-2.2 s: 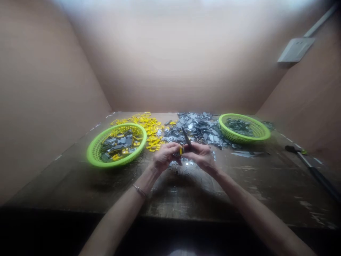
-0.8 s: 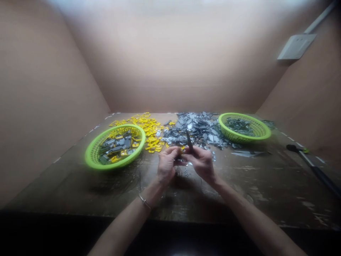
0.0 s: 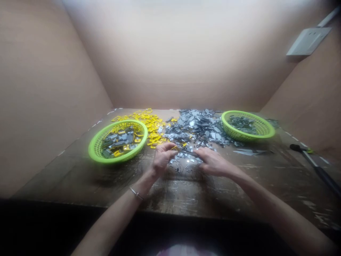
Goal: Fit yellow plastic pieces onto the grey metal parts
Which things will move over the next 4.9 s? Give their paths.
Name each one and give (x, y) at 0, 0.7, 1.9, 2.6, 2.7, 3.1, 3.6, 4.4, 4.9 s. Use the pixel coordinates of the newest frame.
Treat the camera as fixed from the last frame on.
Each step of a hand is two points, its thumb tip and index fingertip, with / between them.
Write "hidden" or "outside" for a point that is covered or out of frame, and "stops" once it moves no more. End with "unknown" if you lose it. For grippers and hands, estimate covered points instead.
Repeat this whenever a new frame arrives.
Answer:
dark slim metal tool: (189, 152) (191, 154) (187, 155) (185, 157) (184, 157) (193, 149) hidden hidden hidden
yellow plastic piece with metal insert: (176, 148) (176, 151) (174, 148) (175, 149) (174, 149) (170, 145) hidden hidden hidden
left hand: (178, 152)/(178, 149) (180, 156)/(180, 150) (179, 151)/(177, 146) (179, 153)/(177, 154) (178, 152)/(177, 154) (174, 150)/(170, 145) (127, 125)/(141, 124) (185, 128)/(187, 130) (187, 135)/(188, 136)
right hand: (202, 164)/(194, 158) (198, 159)/(201, 161) (194, 162)/(194, 163) (189, 164)/(192, 169) (189, 163)/(192, 167) (192, 158)/(194, 158) (195, 148)/(200, 151) (196, 138)/(203, 138) (198, 129)/(197, 135)

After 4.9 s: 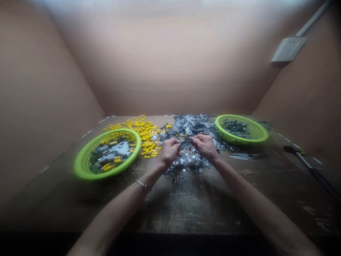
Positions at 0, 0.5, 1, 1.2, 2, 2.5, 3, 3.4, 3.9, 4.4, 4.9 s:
flat grey metal part: (180, 144) (192, 156) (191, 156) (188, 156) (170, 156) (174, 157) (184, 155) (181, 155) (184, 154) stops
left hand: (182, 143)/(182, 144) (192, 158)/(193, 158) (192, 154)/(194, 149) (188, 155)/(190, 151) (172, 149)/(170, 150) (176, 151)/(174, 153) (185, 155)/(187, 159) (182, 153)/(182, 157) (183, 157)/(186, 152) (185, 157)/(183, 155) (185, 159)/(185, 156)
right hand: (193, 137)/(192, 143) (190, 155)/(192, 156) (188, 154)/(190, 153) (186, 155)/(188, 154) (196, 150)/(195, 152) (189, 153)/(189, 153) (188, 157)/(184, 148) (185, 159)/(183, 159) (189, 155)/(187, 155) (189, 155)/(189, 155) (189, 157)/(188, 157)

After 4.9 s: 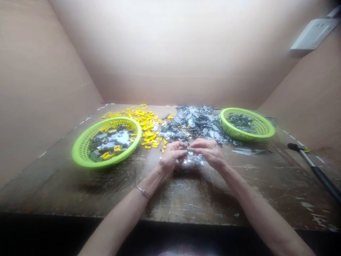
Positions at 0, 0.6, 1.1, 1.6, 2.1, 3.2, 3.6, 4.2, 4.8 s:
flat grey metal part: (187, 147) (183, 150) (178, 154) (178, 153) (176, 155) (177, 154) (177, 153) (177, 155) (178, 151)
left hand: (188, 151)/(187, 148) (183, 144)/(185, 150) (179, 150)/(180, 151) (179, 147)/(178, 150) (178, 148)/(176, 151) (178, 148)/(179, 148) (179, 144)/(180, 148) (178, 151)/(177, 151) (179, 147)/(178, 148)
right hand: (192, 150)/(190, 150) (188, 153)/(187, 153) (184, 155)/(182, 154) (187, 153)/(182, 153) (185, 154)/(180, 155) (184, 152)/(183, 152) (185, 151)/(182, 151) (185, 155)/(181, 156) (184, 151)/(182, 149)

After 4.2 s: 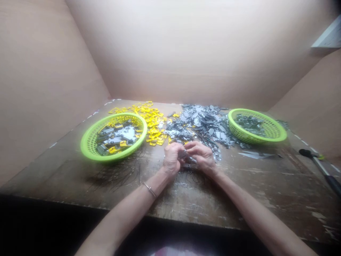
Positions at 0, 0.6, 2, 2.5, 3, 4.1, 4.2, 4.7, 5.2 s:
flat grey metal part: (183, 154) (184, 150) (186, 154) (183, 141) (190, 146) (190, 152) (187, 149) stops
left hand: (183, 149)/(183, 149) (185, 146)/(184, 147) (193, 150)/(189, 152) (186, 141)/(186, 136) (193, 152)/(192, 153) (192, 148)/(192, 147) (190, 146)/(187, 145) stops
right hand: (190, 154)/(187, 155) (190, 151)/(188, 148) (194, 155)/(185, 152) (186, 154)/(185, 150) (198, 149)/(193, 147) (192, 148)/(192, 153) (199, 145)/(199, 148) (202, 146)/(200, 145) (196, 146)/(197, 147)

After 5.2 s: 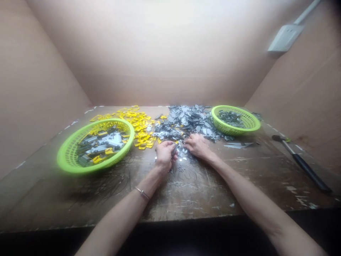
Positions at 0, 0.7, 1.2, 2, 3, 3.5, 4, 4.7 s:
flat grey metal part: (175, 149) (175, 146) (172, 145) (181, 146) (175, 152) (173, 154) (173, 153) (161, 141)
left hand: (177, 145)/(175, 144) (182, 149)/(177, 142) (176, 147)/(172, 141) (182, 147)/(183, 147) (176, 145)/(175, 148) (174, 146)/(173, 149) (174, 145)/(175, 148) (161, 134)/(161, 134)
right hand: (185, 145)/(187, 145) (183, 152)/(180, 137) (181, 153)/(178, 154) (186, 147)/(184, 146) (180, 151)/(179, 150) (178, 153)/(177, 150) (180, 156)/(175, 157) (189, 136)/(189, 131)

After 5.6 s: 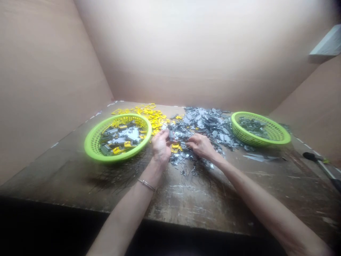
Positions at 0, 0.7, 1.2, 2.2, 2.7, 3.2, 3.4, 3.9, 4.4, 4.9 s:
flat grey metal part: (168, 139) (187, 143) (189, 148) (191, 145) (190, 148) (191, 148) (192, 148) (192, 149) (191, 147) (189, 149)
left hand: (170, 131)/(169, 131) (188, 140)/(187, 140) (189, 141)/(187, 141) (189, 142)/(185, 140) (189, 143)/(186, 141) (190, 143)/(186, 141) (189, 143)/(185, 141) (190, 143)/(186, 141) (191, 144)/(188, 141) (194, 148)/(191, 145)
right hand: (188, 144)/(189, 144) (190, 139)/(190, 142) (195, 145)/(195, 146) (198, 146)/(194, 145) (196, 149)/(192, 147) (198, 148)/(194, 149) (199, 149)/(195, 149) (197, 150)/(193, 151) (195, 151)/(192, 143) (191, 152)/(188, 146)

